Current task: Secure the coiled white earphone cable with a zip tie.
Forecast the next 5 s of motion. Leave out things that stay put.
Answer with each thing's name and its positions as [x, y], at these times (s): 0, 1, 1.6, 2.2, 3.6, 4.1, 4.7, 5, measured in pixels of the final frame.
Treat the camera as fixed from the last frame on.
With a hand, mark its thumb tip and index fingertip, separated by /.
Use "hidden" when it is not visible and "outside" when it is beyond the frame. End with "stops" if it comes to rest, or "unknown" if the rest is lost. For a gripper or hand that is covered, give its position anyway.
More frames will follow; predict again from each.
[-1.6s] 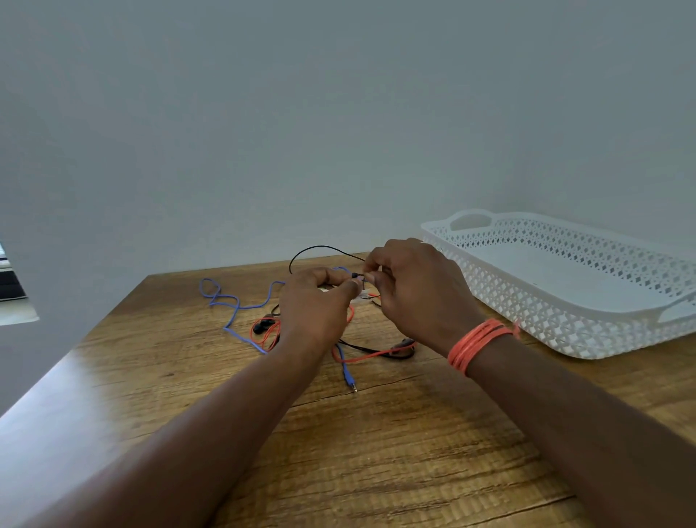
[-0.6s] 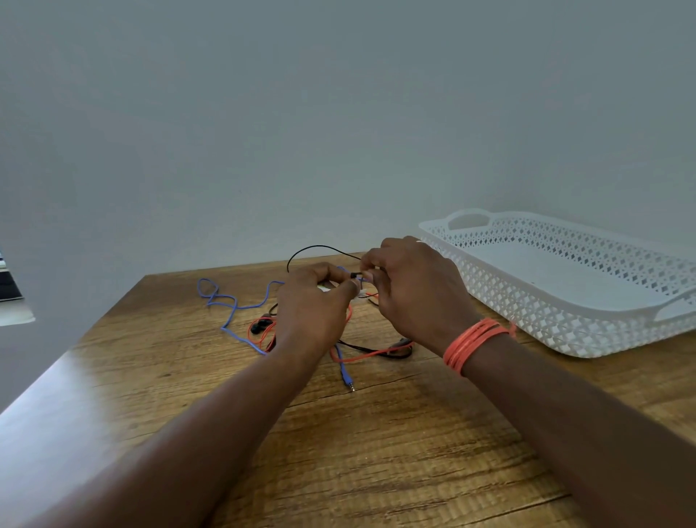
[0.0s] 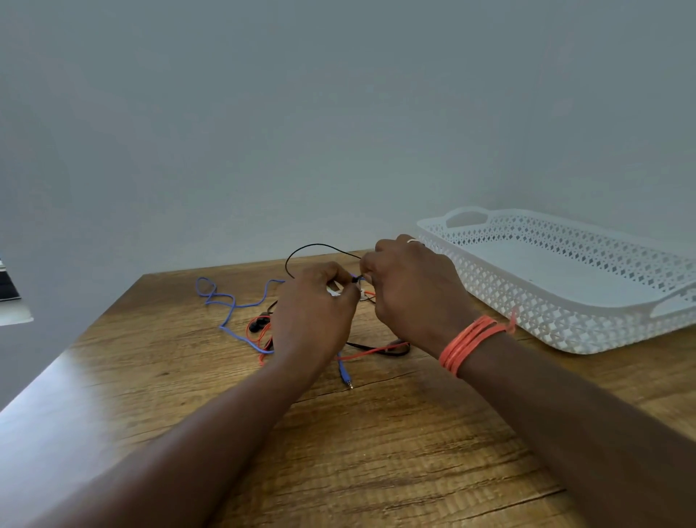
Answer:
white earphones with green tips: [336, 292] [326, 285] [359, 284] [331, 283] [335, 291] [347, 295] [323, 283] [325, 280]
black zip tie: [357, 279] [356, 270] [372, 264] [370, 258] [342, 267] [357, 277] [362, 275] [373, 277]
left hand: [355, 278]/[359, 284] [358, 270]/[356, 274] [355, 268]/[358, 265] [366, 266]/[373, 265] [334, 269]/[344, 278] [351, 267]/[360, 271] [353, 264]/[359, 263] [355, 258]/[363, 257]
right hand: [372, 268]/[362, 267] [365, 270]/[366, 274] [366, 259]/[370, 264] [368, 258]/[367, 264] [342, 271]/[337, 276] [350, 266]/[340, 273] [357, 264]/[350, 270] [364, 261]/[361, 269]

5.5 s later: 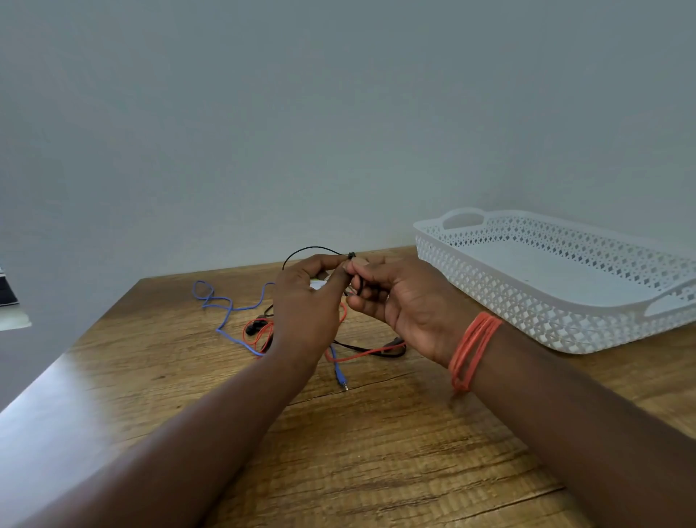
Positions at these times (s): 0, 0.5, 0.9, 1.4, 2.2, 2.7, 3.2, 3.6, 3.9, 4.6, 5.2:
white earphones with green tips: [319, 284] [322, 285] [325, 287] [332, 289] [343, 295] [392, 326] [439, 344] [401, 344] [404, 377] [239, 292] [73, 246]
black zip tie: [358, 277] [361, 279] [367, 279] [370, 283] [377, 292] [392, 297] [397, 293] [396, 285] [393, 285] [305, 243] [94, 205]
left hand: [349, 260]/[355, 260] [348, 262]/[358, 261] [351, 265]/[360, 262] [354, 267]/[364, 262] [369, 281]/[373, 285] [384, 294]/[393, 305] [404, 281]/[405, 315] [401, 295]/[395, 310] [397, 296]/[394, 306] [305, 266]/[299, 273] [127, 232]/[128, 228]
right hand: [350, 263]/[340, 270] [350, 267]/[344, 273] [357, 264]/[353, 271] [359, 267]/[357, 273] [362, 273]/[366, 271] [378, 259]/[376, 264] [389, 255]/[386, 259] [390, 239]/[388, 250] [392, 248]/[389, 254] [309, 214]/[296, 215] [234, 317]/[245, 316]

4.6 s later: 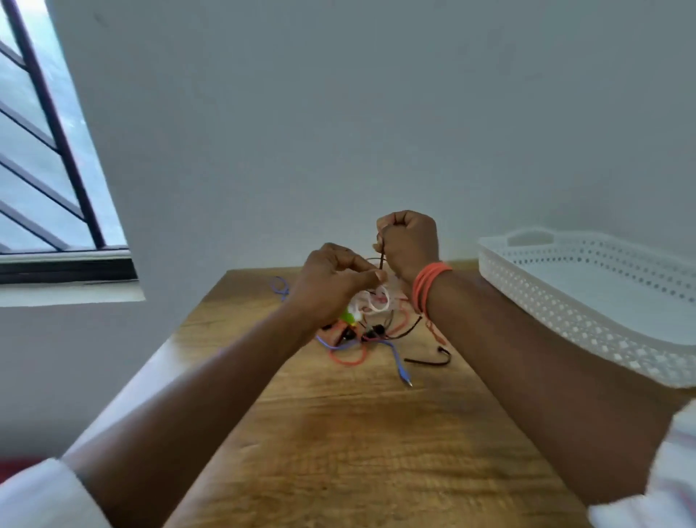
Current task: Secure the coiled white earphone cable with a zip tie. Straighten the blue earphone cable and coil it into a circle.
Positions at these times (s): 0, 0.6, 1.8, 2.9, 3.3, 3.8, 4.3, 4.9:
white earphones with green tips: [370, 303] [219, 250] [263, 308] stops
black zip tie: [382, 256] [217, 213] [272, 277] stops
blue earphones: [346, 345] [346, 345] [346, 345] [346, 345] [355, 366] [363, 283] [365, 283] [369, 280]
left hand: [383, 277]/[377, 283] [236, 235]/[239, 232] [351, 296]/[333, 278] [346, 294]/[328, 300] [344, 358]/[336, 349] [342, 255]/[345, 259] [318, 245]/[323, 246] [331, 267]/[339, 269]
right hand: [386, 229]/[376, 230] [315, 314]/[323, 314] [402, 300]/[401, 299] [391, 374]/[402, 362] [383, 351]/[385, 306] [360, 300]/[372, 257] [367, 260]/[365, 279] [377, 245]/[364, 255]

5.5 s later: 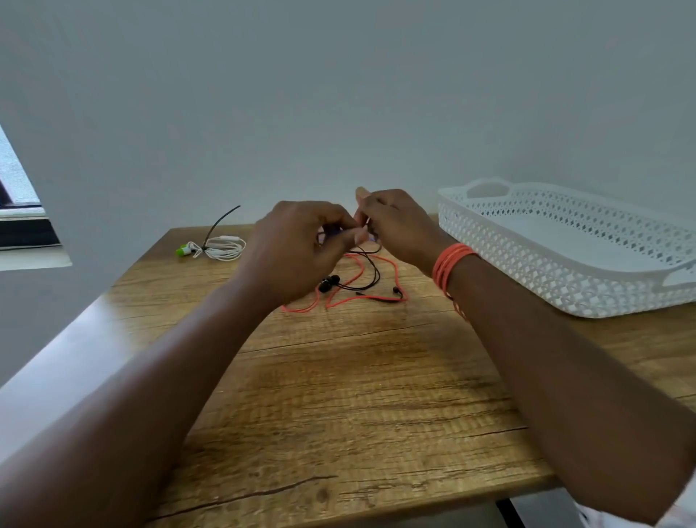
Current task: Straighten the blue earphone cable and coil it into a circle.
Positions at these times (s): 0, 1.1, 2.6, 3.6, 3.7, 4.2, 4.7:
blue earphones: [368, 230] [330, 210] [352, 200] [372, 183] [381, 184] [359, 196] [353, 234]
left hand: [366, 225]/[361, 231] [305, 164]/[310, 179] [335, 190]/[320, 220] [371, 207]/[376, 253] [382, 217]/[388, 258] [359, 220]/[355, 221] [340, 218]/[328, 226]
right hand: [361, 191]/[355, 233] [322, 215]/[307, 233] [367, 173]/[364, 192] [390, 142]/[379, 156] [398, 144]/[377, 141] [365, 190]/[365, 206] [356, 205]/[367, 238]

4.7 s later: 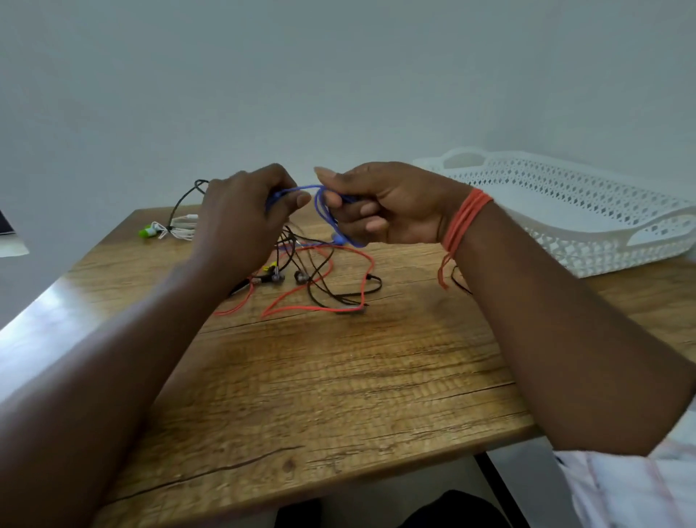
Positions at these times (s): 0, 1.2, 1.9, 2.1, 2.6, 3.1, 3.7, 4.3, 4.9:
blue earphones: [324, 207] [349, 165] [331, 84] [350, 16] [381, 30] [302, 7] [319, 35] [308, 77] [327, 173]
left hand: [306, 188]/[295, 197] [299, 186]/[296, 196] [303, 113]/[320, 124] [302, 61]/[323, 97] [307, 80]/[317, 116] outside [241, 103]/[242, 127] [305, 64]/[317, 96] [283, 188]/[283, 180]
right hand: [321, 172]/[333, 207] [347, 156]/[334, 158] [332, 35]/[316, 21] outside [393, 3]/outside [299, 34]/[283, 49] outside [327, 48]/[314, 48] [387, 153]/[374, 169]

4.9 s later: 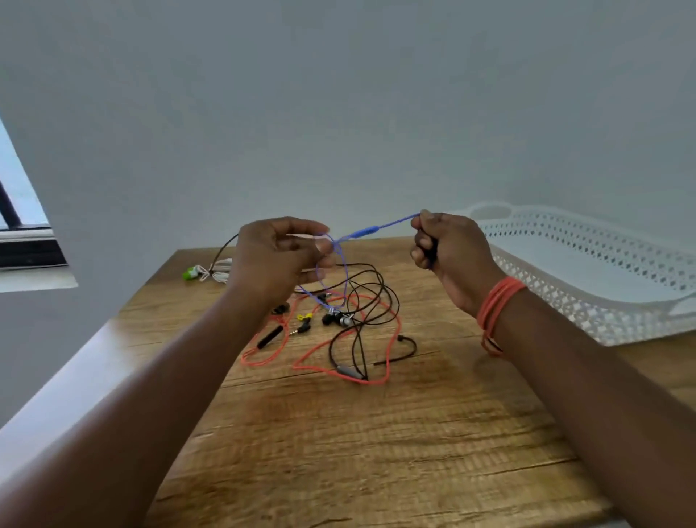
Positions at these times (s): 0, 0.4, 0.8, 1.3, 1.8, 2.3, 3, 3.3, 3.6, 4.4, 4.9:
blue earphones: [367, 231] [350, 237] [344, 241] [375, 275] [355, 260] [424, 211] [374, 230] [410, 194] [373, 264] [374, 268] [363, 281]
left hand: [327, 245]/[327, 237] [250, 237]/[254, 231] [228, 244]/[243, 233] [364, 250]/[351, 236] [346, 256]/[356, 279] [407, 284]/[407, 313] [367, 251]/[370, 276] [403, 281]/[411, 284] [361, 239]/[355, 239] [359, 241]/[358, 271] [359, 247]/[349, 271]
right hand: [422, 213]/[410, 228] [407, 240]/[405, 242] [403, 240]/[400, 243] [372, 265]/[366, 272] [362, 219]/[364, 238] [419, 192]/[401, 194] [391, 185]/[374, 196] [404, 195]/[391, 214] [362, 223]/[364, 281] [361, 223]/[366, 261] [361, 232]/[374, 269]

